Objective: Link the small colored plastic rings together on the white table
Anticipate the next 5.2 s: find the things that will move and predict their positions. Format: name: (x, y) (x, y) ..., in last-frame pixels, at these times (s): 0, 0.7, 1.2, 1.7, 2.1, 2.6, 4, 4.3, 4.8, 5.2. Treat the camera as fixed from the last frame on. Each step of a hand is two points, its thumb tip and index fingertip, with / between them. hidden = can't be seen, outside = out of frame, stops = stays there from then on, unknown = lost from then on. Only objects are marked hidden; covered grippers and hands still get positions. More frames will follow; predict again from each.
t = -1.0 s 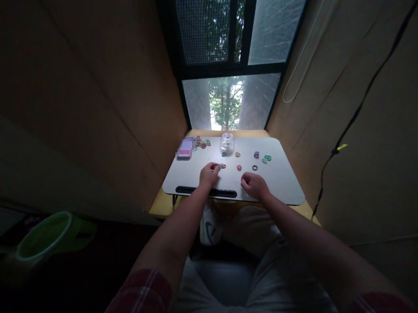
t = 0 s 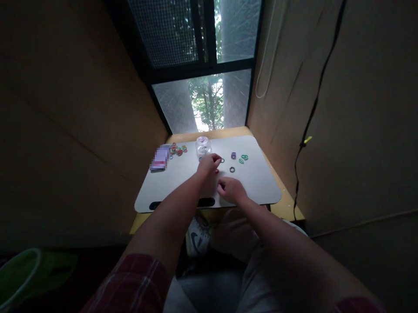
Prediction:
small green ring: (222, 160) (247, 159) stops
small purple ring: hidden hidden hidden hidden (176, 169) (208, 186) stops
left hand: (221, 160)/(221, 160) (245, 157)/(243, 156) (201, 163)/(201, 159) (179, 164)/(175, 161) (177, 172)/(178, 170) (206, 188)/(207, 182) (206, 189)/(207, 188) stops
right hand: (220, 186)/(220, 188) (220, 186)/(221, 187) (219, 186)/(220, 189) (218, 187)/(220, 189) (219, 187)/(219, 189) (217, 188)/(218, 189) (211, 187)/(214, 192) stops

